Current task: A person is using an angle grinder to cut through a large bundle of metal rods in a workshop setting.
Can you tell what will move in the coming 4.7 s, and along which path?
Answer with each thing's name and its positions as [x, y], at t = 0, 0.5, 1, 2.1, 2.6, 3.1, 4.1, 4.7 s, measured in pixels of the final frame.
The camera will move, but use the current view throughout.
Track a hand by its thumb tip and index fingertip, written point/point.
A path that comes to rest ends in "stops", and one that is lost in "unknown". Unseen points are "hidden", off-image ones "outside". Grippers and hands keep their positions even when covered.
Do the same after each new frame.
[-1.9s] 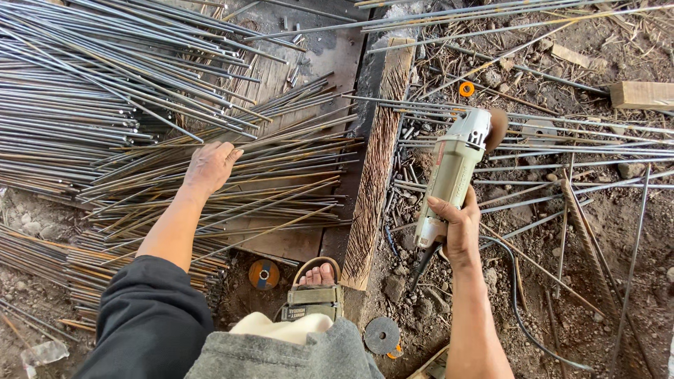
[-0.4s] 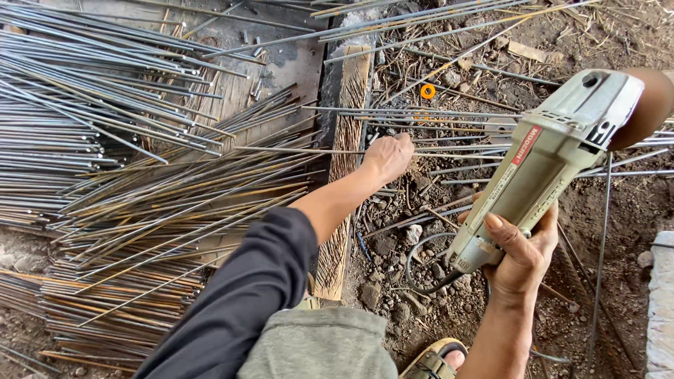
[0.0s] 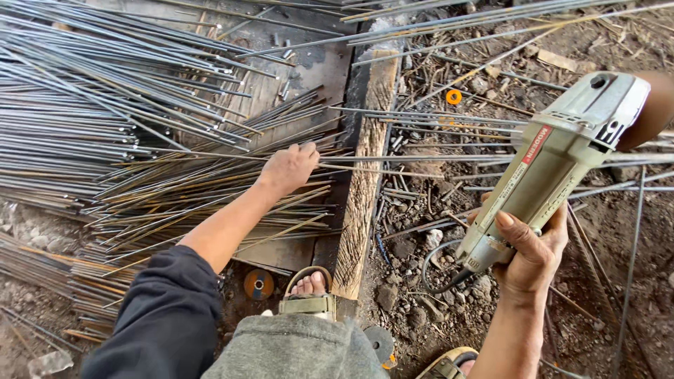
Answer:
pale green angle grinder: [553, 168] [497, 150] [497, 158] [508, 162] [513, 161] [512, 163] [396, 181] [370, 186]
bunch of long thin steel rods: [400, 159] [424, 158] [430, 155] [431, 154] [443, 153] [441, 155] [363, 162] [401, 159]
left hand: [316, 164]/[310, 161] [400, 167]/[393, 166] [409, 155]/[403, 163] [407, 147]/[402, 155] [421, 139]/[415, 147] [439, 158]/[426, 164] [259, 169]/[254, 169] [260, 173]/[254, 169]
right hand: [501, 220]/[528, 176] [453, 211]/[486, 162] [455, 213]/[485, 168] [476, 209]/[500, 172] [480, 208]/[505, 174] [477, 208]/[502, 173] [370, 211]/[402, 185] [344, 218]/[385, 191]

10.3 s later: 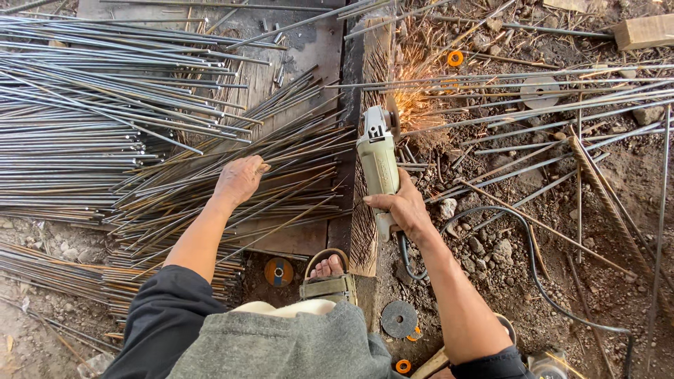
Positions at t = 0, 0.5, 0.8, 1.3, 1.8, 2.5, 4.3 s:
bunch of long thin steel rods: [409, 133] [409, 132] [410, 132] [408, 133] [407, 133] [409, 132] [472, 111]
left hand: [268, 168]/[258, 170] [268, 168]/[258, 172] [268, 169]/[258, 173] [269, 172]/[260, 176] [271, 173]/[261, 177] [272, 173]/[263, 178] [448, 117]/[444, 124]

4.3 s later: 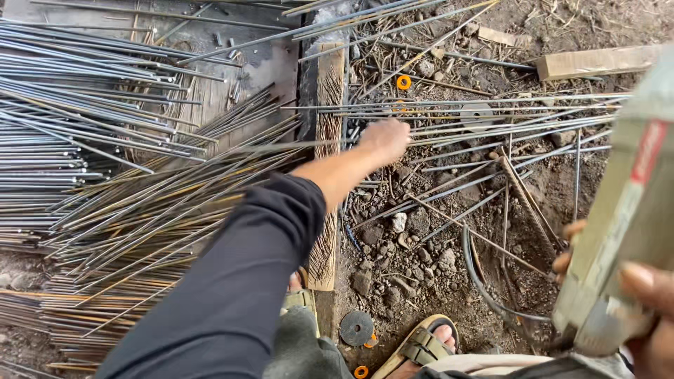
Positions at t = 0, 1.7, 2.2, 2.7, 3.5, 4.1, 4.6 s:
pale green angle grinder: hidden hidden hidden [534, 215] [404, 182] [319, 198] [321, 202]
bunch of long thin steel rods: [421, 138] [362, 147] [361, 151] [363, 157] [335, 167] [359, 159] [358, 161]
left hand: [400, 142]/[397, 148] [337, 153]/[340, 151] [329, 160]/[338, 154] [327, 161]/[337, 154] [217, 192]/[203, 194] stops

